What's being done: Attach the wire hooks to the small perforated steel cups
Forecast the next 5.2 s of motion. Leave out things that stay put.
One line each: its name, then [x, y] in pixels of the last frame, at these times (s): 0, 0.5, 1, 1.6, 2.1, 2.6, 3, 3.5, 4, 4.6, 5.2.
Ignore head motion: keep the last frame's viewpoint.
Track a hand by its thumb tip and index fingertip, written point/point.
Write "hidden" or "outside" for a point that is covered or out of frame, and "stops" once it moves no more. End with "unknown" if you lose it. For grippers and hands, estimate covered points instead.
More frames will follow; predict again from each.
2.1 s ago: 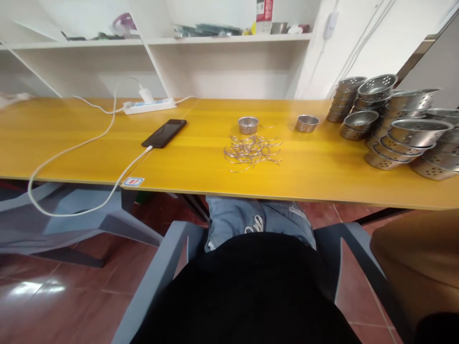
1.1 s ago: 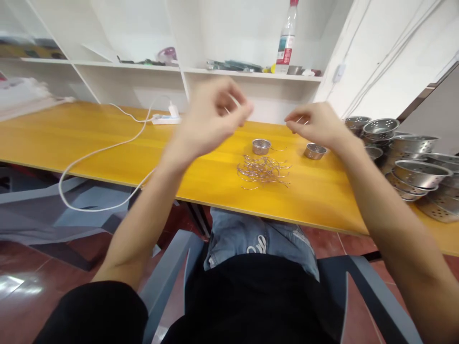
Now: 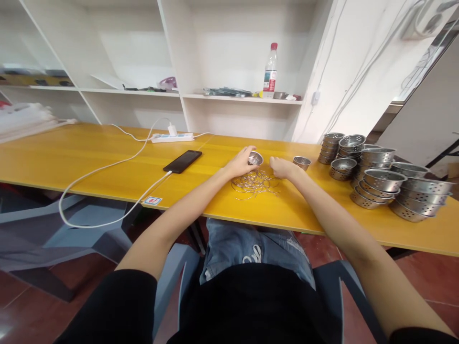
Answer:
left hand: [258, 167]/[257, 150] [256, 168]/[262, 151] [261, 170]/[264, 148] [261, 171]/[266, 149] [261, 171]/[266, 150] [262, 172]/[262, 157] [263, 171]/[264, 155] stops
right hand: [276, 169]/[271, 165] [274, 156]/[270, 159] [263, 150]/[271, 157] [264, 153]/[274, 159] [264, 154]/[273, 159] stops

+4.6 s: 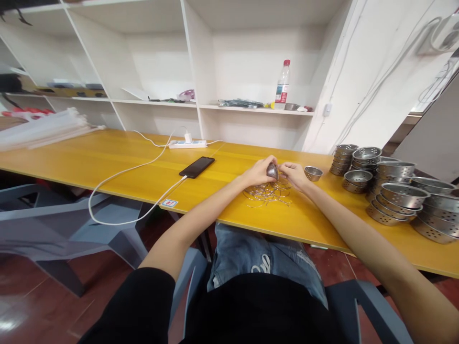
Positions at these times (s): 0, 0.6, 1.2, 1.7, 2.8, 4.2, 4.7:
small perforated steel cup: [273, 171] [272, 171] [273, 169] [272, 166] [265, 162] [234, 153] [234, 153]
small perforated steel cup: [313, 173] [313, 173] [313, 173] [313, 173] [313, 173] [305, 172] [283, 171]
thin wire hook: [278, 171] [277, 171] [276, 165] [274, 163] [272, 161] hidden hidden
left hand: [274, 181]/[276, 166] [275, 181]/[276, 166] [275, 178]/[274, 162] [277, 177]/[277, 159] [270, 166]/[265, 160] [273, 178]/[270, 179] [270, 180]/[271, 183]
right hand: [275, 167]/[281, 171] [274, 166]/[280, 173] [276, 164]/[277, 165] [276, 164]/[271, 164] [275, 167]/[270, 165] [301, 172]/[300, 174] [282, 174]/[278, 176]

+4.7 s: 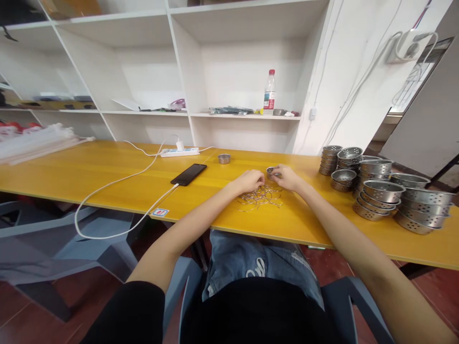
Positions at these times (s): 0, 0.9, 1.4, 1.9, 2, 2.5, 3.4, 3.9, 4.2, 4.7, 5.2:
small perforated steel cup: [273, 173] [269, 175] [270, 174] [270, 174] [270, 174] [263, 174] stops
thin wire hook: hidden [265, 166] [276, 170] [278, 171] [278, 171] [269, 172] [269, 163] [270, 168] stops
left hand: [261, 183]/[262, 185] [255, 175]/[261, 172] [268, 173]/[268, 168] [263, 174]/[263, 169] [263, 175]/[263, 170] [270, 181]/[263, 166] [267, 180]/[264, 164] [265, 184]/[265, 166] stops
right hand: [272, 176]/[269, 178] [263, 167]/[267, 175] [274, 171]/[278, 172] [282, 172]/[275, 171] [282, 173]/[274, 171] [271, 175]/[264, 178] [267, 160]/[269, 164] [270, 166]/[270, 167] [270, 168]/[270, 169] stops

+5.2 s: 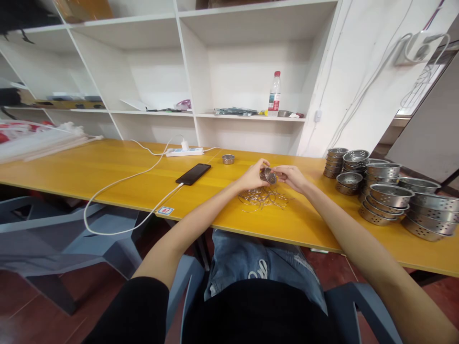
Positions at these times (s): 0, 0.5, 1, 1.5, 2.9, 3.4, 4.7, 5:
right hand: [272, 170]/[274, 173] [269, 172]/[271, 175] [269, 174]/[273, 177] [270, 175]/[272, 178] [271, 174]/[275, 178] [264, 175]/[275, 181] [265, 175]/[274, 182] [270, 169]/[269, 171]

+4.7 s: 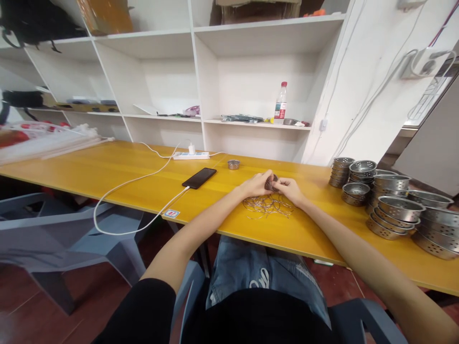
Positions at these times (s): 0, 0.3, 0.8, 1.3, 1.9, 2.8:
small perforated steel cup: [271, 183] [270, 176] [271, 181] [249, 162] [243, 172] [238, 164]
left hand: [273, 193]/[271, 182] [276, 186]/[267, 175] [277, 193]/[270, 180] [255, 167]/[245, 163] [245, 176]/[241, 169] [269, 175]/[273, 173]
right hand: [270, 182]/[279, 190] [275, 177]/[274, 178] [272, 187]/[274, 188] [280, 177]/[281, 183] [276, 176]/[278, 183] unknown

